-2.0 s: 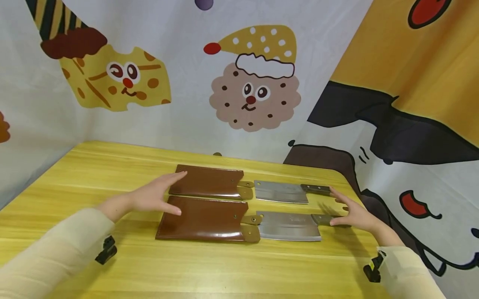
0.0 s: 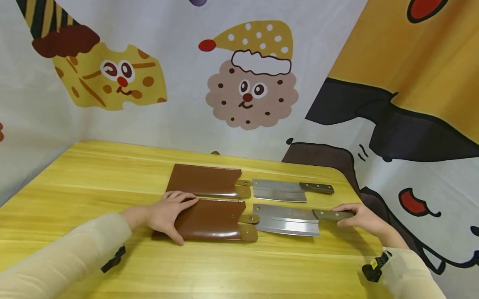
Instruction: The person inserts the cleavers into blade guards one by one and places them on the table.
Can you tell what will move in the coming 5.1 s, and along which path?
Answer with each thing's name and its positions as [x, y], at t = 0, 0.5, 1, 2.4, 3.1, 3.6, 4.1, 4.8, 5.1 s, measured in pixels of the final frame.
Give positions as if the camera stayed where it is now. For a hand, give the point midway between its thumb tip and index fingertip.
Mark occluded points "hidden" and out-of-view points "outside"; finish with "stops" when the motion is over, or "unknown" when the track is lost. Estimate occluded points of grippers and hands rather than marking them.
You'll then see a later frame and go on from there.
cleaver with light wooden handle: [295, 220] [299, 223] [312, 215] [294, 214] [278, 213] [270, 213] [266, 213] [256, 211] [254, 212]
large brown leather blade guard: [203, 220] [202, 218] [200, 215] [210, 208] [219, 209] [223, 210] stops
left hand: [193, 220] [193, 220] [192, 214] [204, 208] [211, 209] [216, 209] unknown
right hand: [337, 219] [340, 220] [356, 216] [336, 212] [319, 206] [308, 206] [303, 206] [293, 206] [293, 206]

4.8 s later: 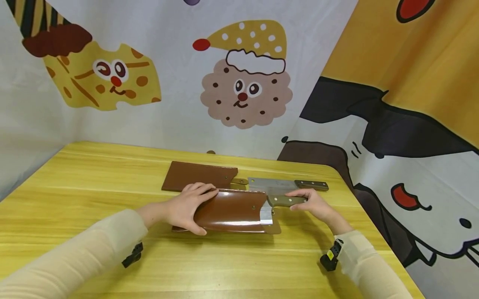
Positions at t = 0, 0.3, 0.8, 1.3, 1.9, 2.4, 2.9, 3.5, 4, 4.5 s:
cleaver with light wooden handle: [252, 209] [250, 211] [245, 214] [244, 216] stops
left hand: [214, 211] [211, 211] [212, 215] [210, 217] [200, 190] [190, 175] [188, 175] [191, 176] stops
right hand: [289, 203] [288, 204] [281, 209] [281, 210] [285, 211] [300, 194] [321, 179] [313, 183] [310, 185] [315, 188]

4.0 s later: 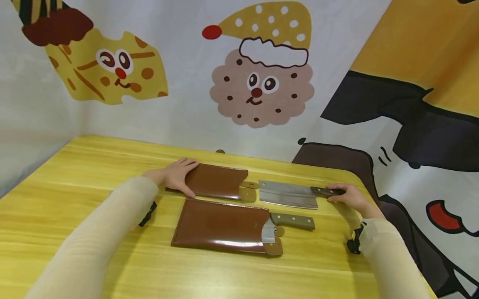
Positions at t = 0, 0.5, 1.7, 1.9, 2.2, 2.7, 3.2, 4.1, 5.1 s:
cleaver with dark wooden handle: [296, 194] [299, 196] [315, 187] [312, 186] [308, 186] [309, 186] [304, 187] [273, 180] [263, 179]
smaller brown leather blade guard: [210, 181] [209, 181] [217, 173] [219, 174] [221, 174] [221, 172] hidden hidden [240, 179]
left hand: [198, 179] [199, 179] [208, 167] stops
right hand: [328, 193] [335, 197] [354, 189] [352, 189] [349, 188] [351, 188] [346, 186] [311, 177] [294, 175]

